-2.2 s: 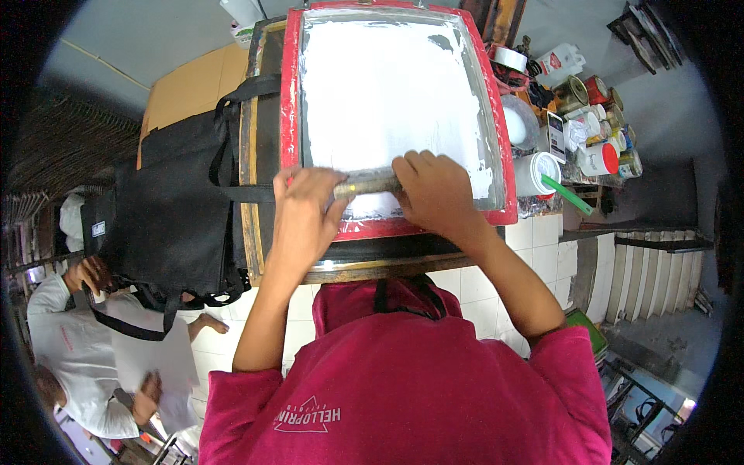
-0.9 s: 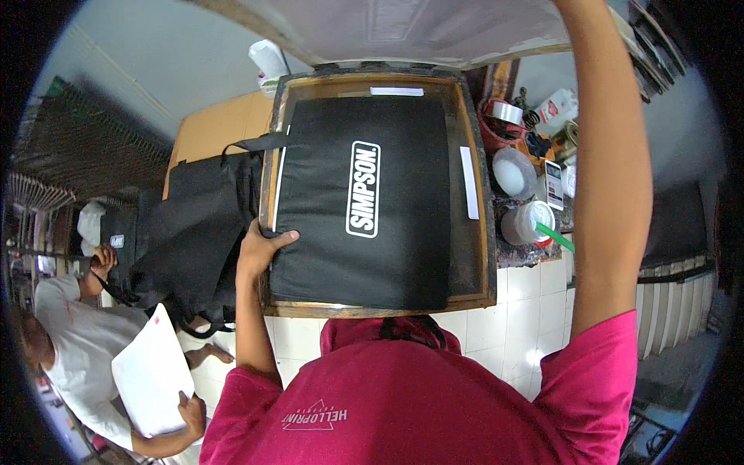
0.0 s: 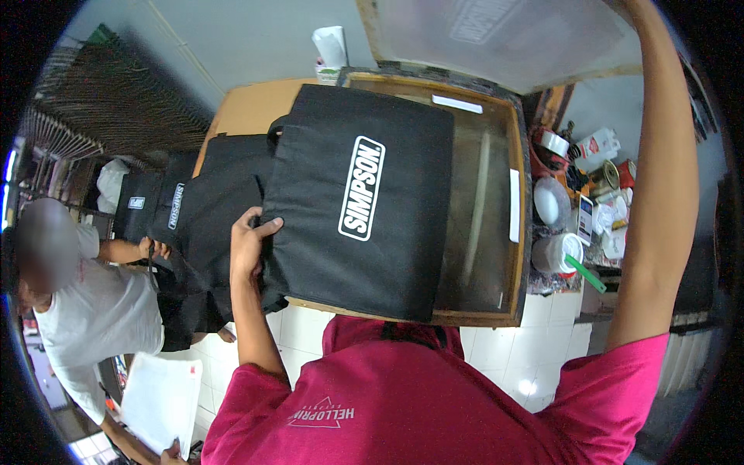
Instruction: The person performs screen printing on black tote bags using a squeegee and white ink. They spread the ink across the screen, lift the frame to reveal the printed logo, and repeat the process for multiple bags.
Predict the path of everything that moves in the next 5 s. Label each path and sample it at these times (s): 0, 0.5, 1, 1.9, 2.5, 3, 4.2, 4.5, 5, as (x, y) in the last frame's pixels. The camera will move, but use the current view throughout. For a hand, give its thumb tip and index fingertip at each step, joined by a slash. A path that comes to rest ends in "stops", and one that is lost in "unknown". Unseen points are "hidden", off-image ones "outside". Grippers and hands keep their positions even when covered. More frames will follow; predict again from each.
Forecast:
wooden squeegee: hidden hidden (461, 226) (435, 263) (434, 269) (435, 271) (434, 270) (451, 248) (529, 12)
red screen printing frame: (491, 21) (498, 18) (447, 154) (468, 157) (465, 157) (466, 159) (465, 157) (440, 157) (450, 72)
black tote bag: (358, 200) (251, 141) (265, 128) stops
black tote bag: (215, 238) (215, 238) (215, 238) (215, 238) (215, 238) (215, 238) (215, 238) (215, 238) (233, 219)
left hand: (279, 220)/(275, 213) (223, 172)/(204, 175) (265, 103)/(272, 77) (428, 138)/(438, 142) (409, 194)/(424, 198) (407, 198)/(425, 202) (390, 191)/(402, 196) (286, 127)/(275, 138) (287, 215)/(266, 183)

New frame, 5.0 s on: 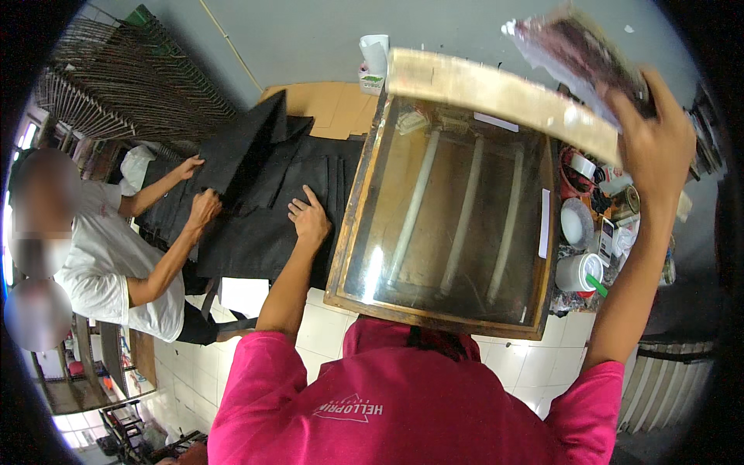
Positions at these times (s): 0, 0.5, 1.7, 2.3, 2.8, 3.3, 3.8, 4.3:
wooden squeegee: (581, 60) hidden hidden hidden hidden (482, 236) (478, 238) (475, 110)
red screen printing frame: (506, 99) (536, 60) hidden hidden (491, 62) (481, 196) stops
black tote bag: (273, 221) (343, 169) (462, 231) (464, 219) (482, 296) stops
left hand: (322, 220)/(303, 188) (331, 232)/(352, 180) (525, 185)/(508, 142) (527, 180)/(502, 131) (544, 139)/(537, 129) (437, 291)/(443, 298) (431, 301)/(438, 298) (427, 289)/(442, 292)
right hand: (611, 90)/(631, 69) (607, 1)/outside unknown

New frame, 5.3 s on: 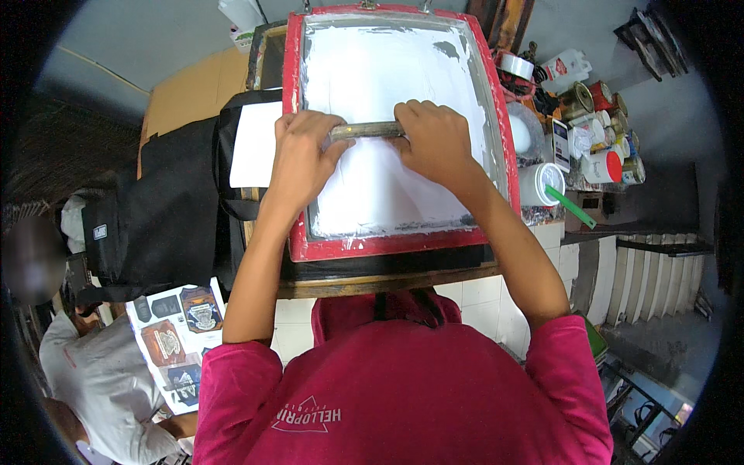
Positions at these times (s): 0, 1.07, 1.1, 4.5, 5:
wooden squeegee: (370, 131) (402, 217) (406, 203) hidden hidden
red screen printing frame: (393, 130) (420, 123) (423, 116) hidden hidden
black tote bag: (174, 209) (174, 209) (174, 209) (375, 169) (377, 161)
left hand: (347, 144)/(339, 125) (340, 259)/(227, 224) (338, 255)/(200, 223) (453, 105)/(419, 53) (459, 100)/(419, 49)
right hand: (396, 139)/(406, 124) (445, 225)/(446, 203) (454, 216)/(457, 190) unknown

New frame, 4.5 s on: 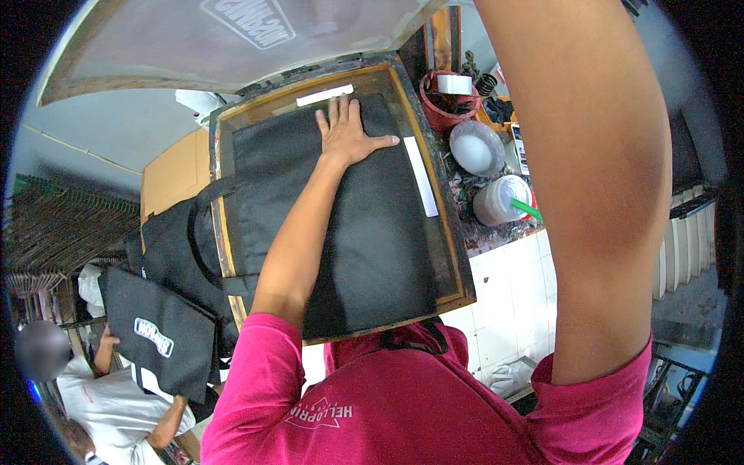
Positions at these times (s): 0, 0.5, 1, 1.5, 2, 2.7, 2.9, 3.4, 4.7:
wooden squeegee: hidden hidden hidden (322, 251) (303, 256) (295, 100) (294, 109) (296, 161) (271, 217)
red screen printing frame: hidden hidden (253, 45) (344, 181) (340, 178) (331, 182) (331, 182) (331, 182) (281, 186)
black tote bag: (337, 221) (339, 212) (331, 315) stops
left hand: (395, 143)/(354, 100) (399, 136)/(355, 95) (348, 95)/(322, 74) (318, 310)/(330, 307) (322, 317)/(333, 306) (294, 280)/(308, 266) (260, 153)/(243, 127) (280, 177)/(274, 164) (256, 294)/(119, 276)

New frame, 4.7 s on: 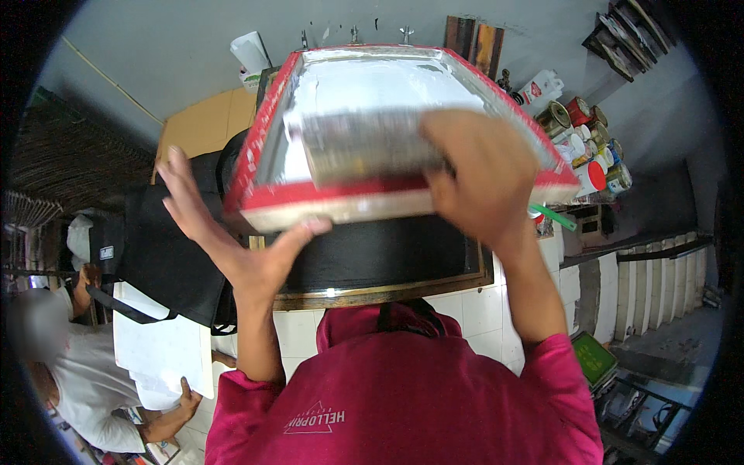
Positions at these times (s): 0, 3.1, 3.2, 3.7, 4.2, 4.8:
wooden squeegee: (378, 144) hidden hidden hidden hidden (416, 154)
red screen printing frame: (389, 122) hidden hidden hidden hidden (383, 154)
black tote bag: (174, 250) (371, 196) (372, 197) (374, 193) (389, 270) (389, 270)
left hand: (327, 223)/(177, 169) (433, 131)/(399, 87) (435, 129)/(399, 85) (439, 127)/(401, 83) (424, 75)/(400, 59) (362, 268)/(370, 274)

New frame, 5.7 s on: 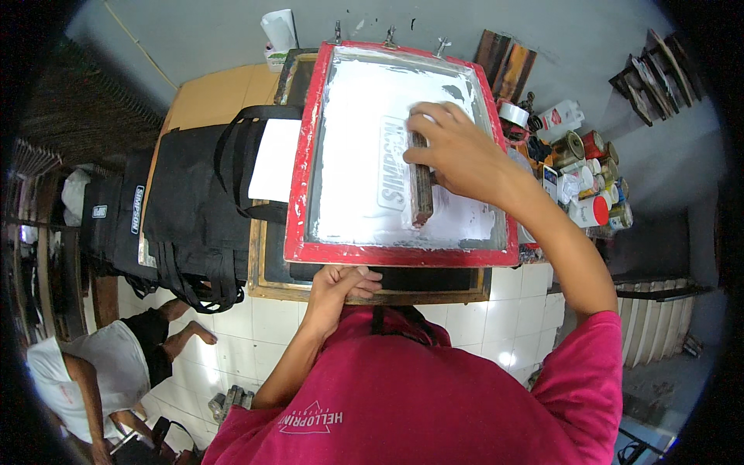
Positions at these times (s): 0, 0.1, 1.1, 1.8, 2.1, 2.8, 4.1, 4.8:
wooden squeegee: (420, 169) (419, 167) (382, 118) (382, 80) (382, 80) (378, 122) (380, 251) hidden
red screen printing frame: (398, 153) (399, 154) (398, 155) (397, 157) (397, 157) (397, 157) (406, 155) (453, 13)
black tote bag: (401, 279) (401, 279) (401, 279) (401, 279) (401, 279) (401, 279) (401, 279) (379, 182)
left hand: (364, 269)/(374, 275) (364, 268)/(373, 275) (355, 274)/(364, 274) (359, 87)/(359, 60) (364, 81)/(362, 72) (361, 127)/(359, 114) (333, 267)/(286, 224) (308, 210)/(244, 183)
right hand: (438, 162)/(412, 152) (432, 159)/(411, 152) (396, 128)/(393, 116) (409, 90)/(411, 76) (398, 90)/(410, 77) (396, 133)/(408, 122) (413, 250)/(412, 229) outside

